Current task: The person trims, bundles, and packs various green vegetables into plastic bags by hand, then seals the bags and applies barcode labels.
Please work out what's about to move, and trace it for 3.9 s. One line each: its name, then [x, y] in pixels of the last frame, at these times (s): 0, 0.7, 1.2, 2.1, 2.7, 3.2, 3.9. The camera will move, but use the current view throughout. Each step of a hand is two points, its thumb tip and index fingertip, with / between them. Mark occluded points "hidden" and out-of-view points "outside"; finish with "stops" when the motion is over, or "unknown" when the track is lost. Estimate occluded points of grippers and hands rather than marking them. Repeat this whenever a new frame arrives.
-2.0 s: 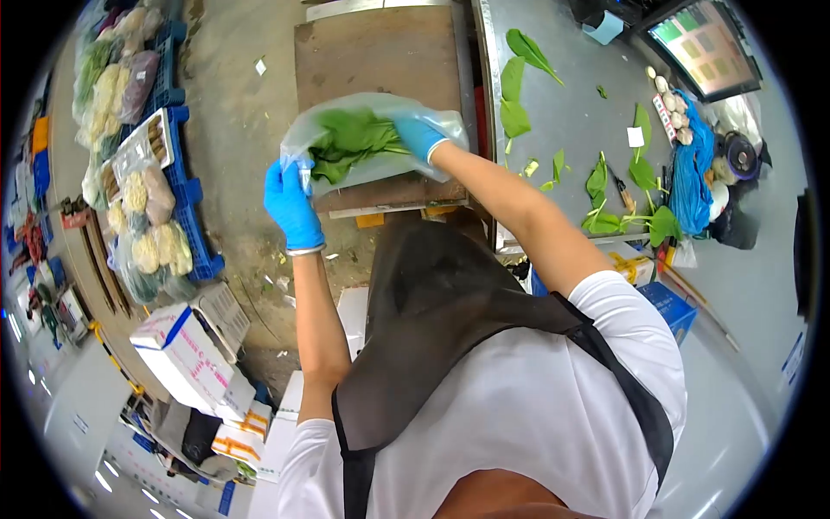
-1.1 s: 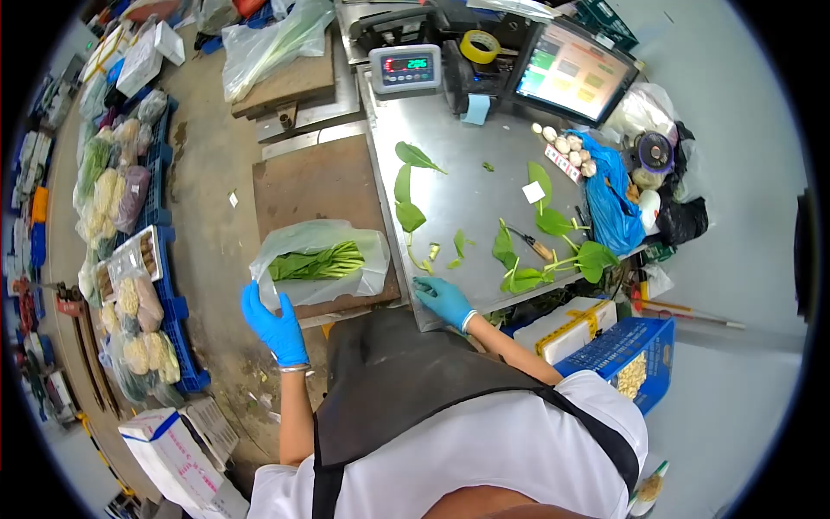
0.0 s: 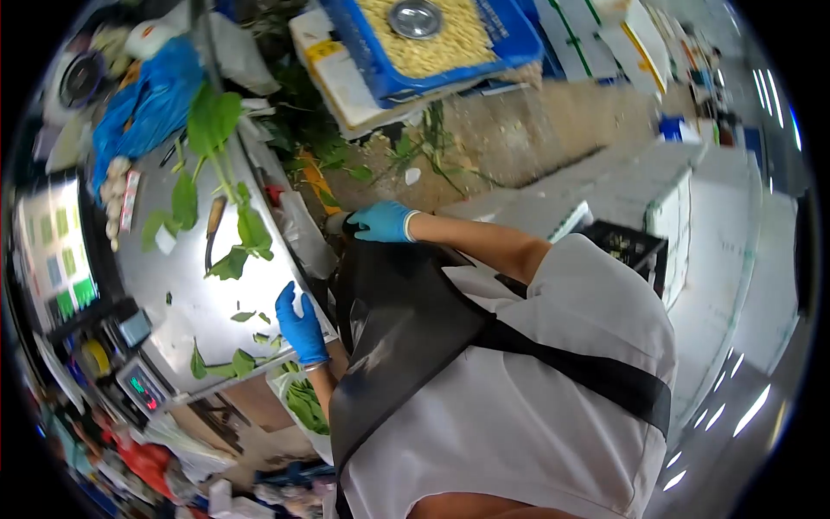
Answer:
bunch of leafy greens: hidden hidden [613, 325] [601, 330] [621, 218] [239, 334] [230, 302]
left hand: [301, 297]/[291, 287] [388, 204]/[389, 189] [398, 206]/[404, 196] [475, 260]/[480, 248] [543, 292]/[544, 262] [285, 345]/[280, 320] [249, 313]/[248, 298]
right hand: [359, 237]/[352, 227] [454, 94]/[450, 79] [638, 331]/[631, 326] [613, 369]/[621, 350] [618, 289]/[599, 273] [308, 329]/[312, 319] [224, 284]/[232, 280]

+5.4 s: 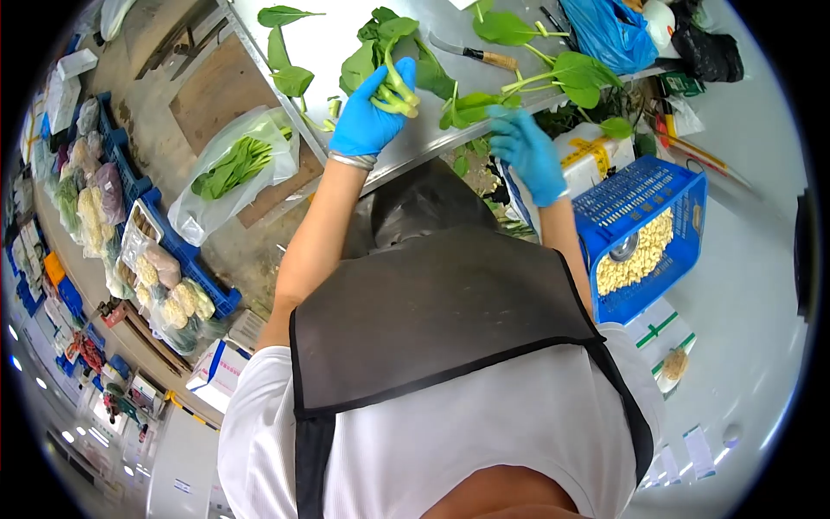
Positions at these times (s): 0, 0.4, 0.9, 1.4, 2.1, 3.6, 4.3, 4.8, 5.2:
bunch of leafy greens: [386, 67] [367, 71] [389, 71] [379, 53] [433, 52] [356, 83] [209, 181] [239, 177] [239, 177]
curved knife with wooden handle: [475, 54] [475, 54] [475, 54] [469, 48] [529, 113] [487, 88] stops
left hand: [377, 74]/[398, 60] [390, 66]/[405, 56] [380, 65]/[398, 52] [371, 51]/[381, 35] [422, 47]/[449, 38] [391, 129]/[392, 120] [175, 214]/[177, 207] [178, 230]/[164, 235] [172, 251]/[155, 253]
right hand: [529, 112]/[502, 111] [430, 104]/[448, 108] [480, 164]/[487, 147] [485, 56]/[486, 45] [522, 108]/[528, 110] [505, 77]/[527, 60] [227, 167]/[225, 162] [266, 185]/[259, 166] [320, 133]/[298, 117]

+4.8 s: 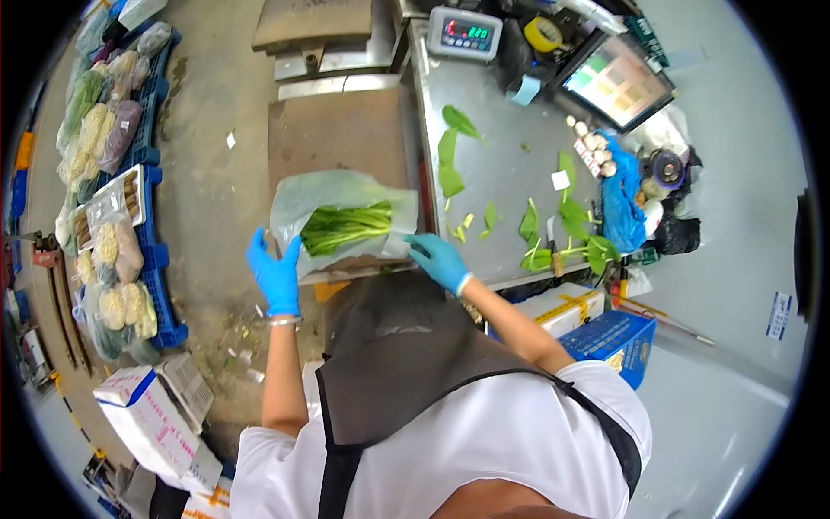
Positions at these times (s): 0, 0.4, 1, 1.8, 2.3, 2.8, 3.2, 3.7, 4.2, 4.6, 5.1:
clear plastic bag of greens: [344, 221] [344, 221] [344, 221] [344, 221] [344, 221] [344, 221] [344, 221] [344, 221] [344, 221] [349, 219] [407, 221]
curved knife with wooden handle: [554, 247] [554, 247] [554, 247] [570, 249] [626, 311] [605, 197] [589, 202] [626, 158] [495, 108] [557, 193] [564, 202]
black marker pen: [594, 213] [594, 213] [594, 213] [594, 213] [594, 213] [593, 206] [592, 201] [610, 168] [444, 109] stops
pair of loose green leaves: [449, 165] [449, 165] [449, 165] [512, 252] hidden hidden hidden hidden hidden hidden hidden
pile of leafy trimmings: [568, 237] [568, 237] [568, 237] [568, 237] [590, 247] [592, 259] [588, 261] [583, 263] [589, 255] stops
left hand: [294, 240]/[262, 231] [290, 258]/[261, 245] [333, 268]/[310, 253] [526, 256]/[539, 220] [601, 213]/[601, 195] [596, 275]/[605, 265] [556, 199]/[556, 177] [610, 287]/[619, 276] [528, 253]/[530, 238] [307, 234]/[293, 239] [450, 181]/[469, 192]
right hand: [413, 255]/[411, 234] [465, 236]/[458, 215] [469, 134]/[490, 114] [578, 267]/[584, 257] [617, 317]/[619, 316] [615, 215]/[613, 217] [603, 212]/[604, 214] [621, 163]/[616, 166] [497, 122]/[494, 123] [559, 199]/[573, 187] [463, 210]/[473, 179]

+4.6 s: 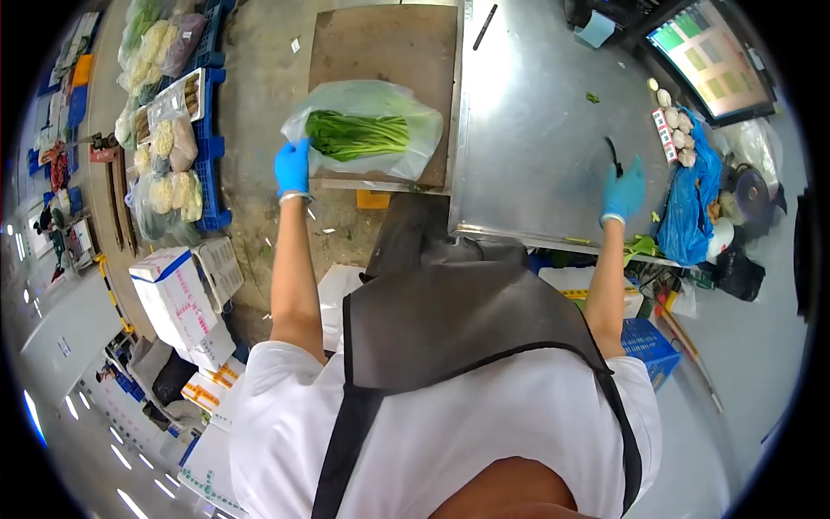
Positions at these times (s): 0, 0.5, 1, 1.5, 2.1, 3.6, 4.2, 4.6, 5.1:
clear plastic bag of greens: [363, 130] [366, 134] [527, 175] [546, 167] [533, 169] [568, 178] [562, 189] stops
curved knife with wooden handle: [615, 158] [630, 179] stops
strip of barcode labels: [664, 135] [664, 135] [664, 135] [664, 135] [664, 135] [665, 119] [590, 105] [607, 123] [610, 120]
left hand: [307, 140]/[296, 143] [199, 104]/[255, 107] [384, 120]/[437, 108] [597, 220]/[640, 198] [583, 229]/[579, 223] [606, 135]/[603, 143] [610, 108]/[604, 110] [619, 113]/[620, 121] [620, 116]/[621, 122]
right hand: [612, 164]/[632, 157] [460, 137]/[485, 105] [652, 222]/[640, 207] [629, 251]/[627, 211] [607, 207]/[607, 199] [653, 155]/[660, 151] [648, 163]/[655, 141] [629, 158]/[633, 133] [630, 158]/[632, 143]

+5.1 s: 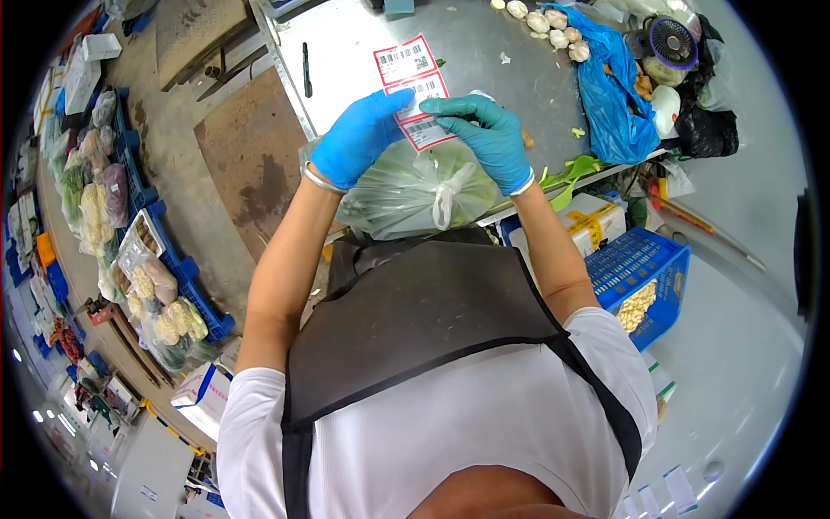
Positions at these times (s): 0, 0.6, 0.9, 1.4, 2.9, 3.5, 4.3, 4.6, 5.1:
clear plastic bag of greens: [418, 189] [418, 189] [418, 189] [406, 173] [287, 156] [419, 143] [397, 139] stops
curved knife with wooden handle: [519, 127] [519, 127] [519, 127] [519, 127] [465, 125] [483, 148] stops
strip of barcode labels: [418, 93] [411, 96] [410, 95] [471, 54] stops
pile of leafy trimmings: [571, 175] [571, 175] [571, 175] [571, 175] [571, 175] [589, 175] hidden hidden hidden
left hand: [402, 94]/[421, 91] [396, 94]/[414, 89] [394, 92]/[411, 87] [366, 114]/[370, 97] [208, 188]/[209, 192] [404, 172]/[423, 160] [414, 287]/[431, 283] [424, 295]/[443, 288] [434, 251]/[453, 250]
right hand: [446, 124]/[435, 108] [439, 121]/[432, 95] [436, 120]/[432, 86] [481, 61]/[500, 40] [480, 145]/[493, 123] [554, 189]/[561, 181] [443, 289]/[446, 284] [470, 296]/[496, 302] [426, 287]/[424, 283]

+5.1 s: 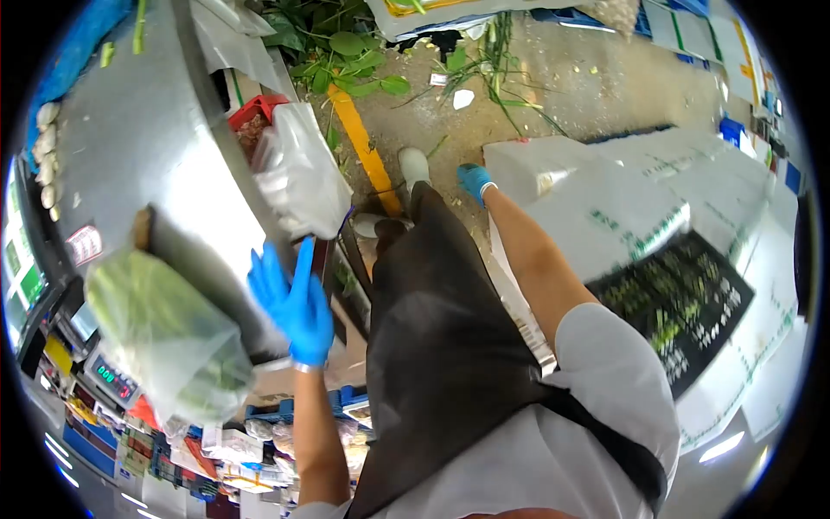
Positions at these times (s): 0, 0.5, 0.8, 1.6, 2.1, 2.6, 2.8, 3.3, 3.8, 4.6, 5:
single barcode label: [438, 79] [438, 79] [431, 79] [173, 360] [164, 422] [117, 461] [129, 471] [152, 491] [151, 472] [127, 372] hidden
left hand: [306, 281]/[305, 245] [342, 248]/[322, 230] [311, 250]/[304, 233] [296, 352]/[262, 320] [210, 408]/[203, 395] [145, 451]/[140, 443] [155, 467]/[149, 460] [174, 492]/[169, 486] [171, 470]/[163, 472] [286, 439]/[288, 442] [313, 431]/[312, 428]
right hand: [458, 170]/[454, 170] [439, 93]/[440, 90] [434, 79]/[435, 82] [323, 381]/[240, 297] [191, 457]/[164, 407] [135, 464]/[118, 460] [148, 469]/[132, 466] [164, 484]/[157, 482] [158, 469]/[158, 464] [133, 358]/[131, 352] [153, 358]/[134, 355]

